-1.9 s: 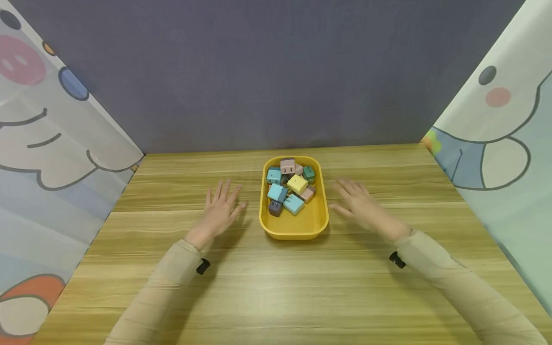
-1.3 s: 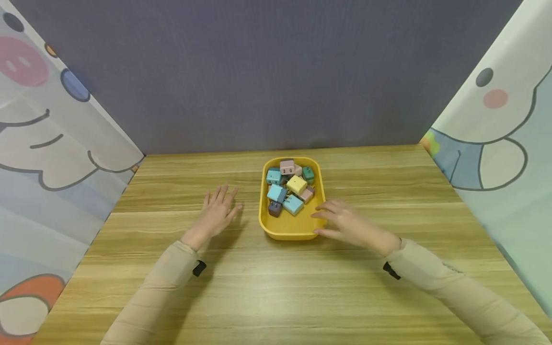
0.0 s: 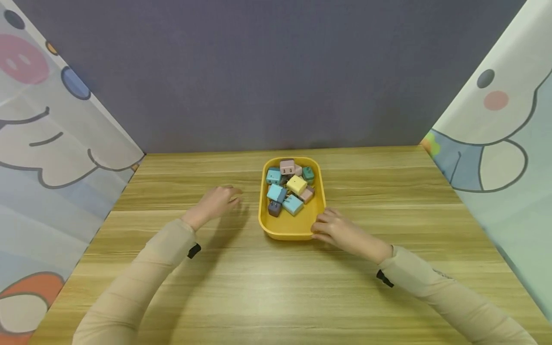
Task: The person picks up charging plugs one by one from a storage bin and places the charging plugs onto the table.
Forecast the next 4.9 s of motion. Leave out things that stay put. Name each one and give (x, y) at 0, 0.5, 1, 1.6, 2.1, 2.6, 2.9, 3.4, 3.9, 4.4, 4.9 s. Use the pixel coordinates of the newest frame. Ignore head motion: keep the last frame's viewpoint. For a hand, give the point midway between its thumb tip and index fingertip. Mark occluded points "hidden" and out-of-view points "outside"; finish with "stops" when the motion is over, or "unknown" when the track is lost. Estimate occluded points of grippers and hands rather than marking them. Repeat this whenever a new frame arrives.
light blue charging plug: (277, 193) (277, 193) (277, 193) (277, 193) (281, 193) hidden hidden hidden (267, 187) (256, 182) (247, 182)
left hand: (239, 197) (251, 189) (270, 189) (282, 192) (285, 199) (285, 197) (283, 196) (281, 193) (274, 183) (260, 178) (254, 180)

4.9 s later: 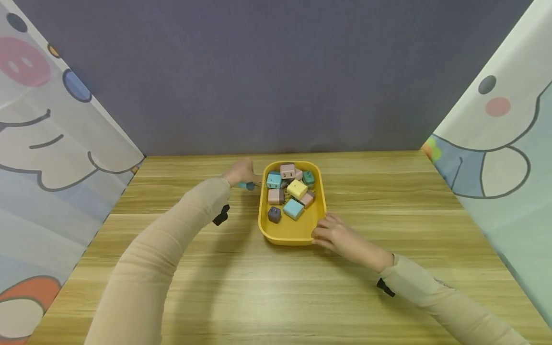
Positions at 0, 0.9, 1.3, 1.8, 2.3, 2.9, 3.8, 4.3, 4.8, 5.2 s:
left hand: (254, 183) (246, 178) (246, 178) (244, 181) (244, 183) (242, 182) (243, 175) (249, 169) (259, 164) (268, 164)

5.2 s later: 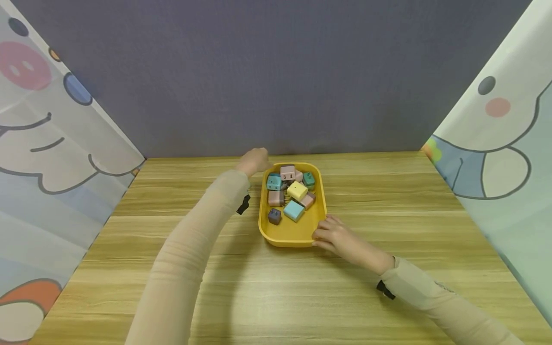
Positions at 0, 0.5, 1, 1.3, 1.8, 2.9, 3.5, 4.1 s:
left hand: (268, 166) (280, 164) (290, 165) (294, 166) (295, 166) (294, 169) (291, 169) (285, 166)

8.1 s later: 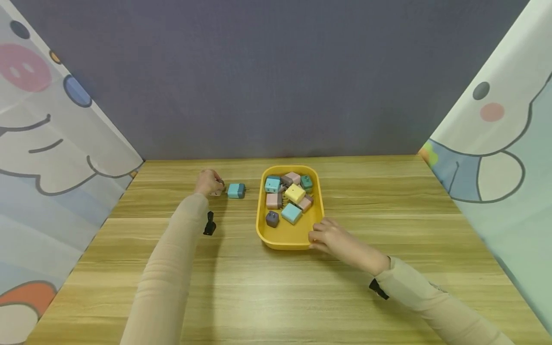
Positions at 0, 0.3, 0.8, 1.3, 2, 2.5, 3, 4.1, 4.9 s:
left hand: (216, 184) (216, 185) (216, 187) (215, 186) (216, 178) (234, 169) (255, 173) (294, 194) (300, 198)

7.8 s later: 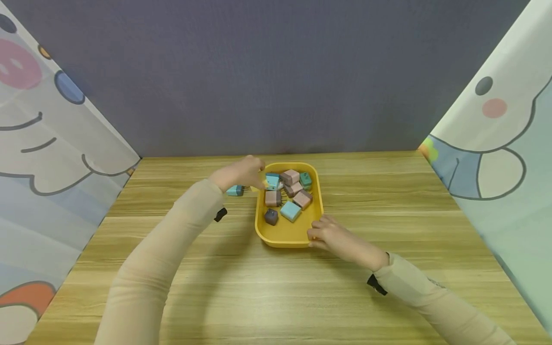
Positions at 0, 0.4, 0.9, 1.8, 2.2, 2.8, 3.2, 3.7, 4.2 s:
yellow charging plug: (259, 182) (245, 183) (233, 183) (208, 180) (200, 182) (196, 186) stops
left hand: (262, 181) (246, 179) (232, 177) (205, 176) (197, 180) (191, 186) stops

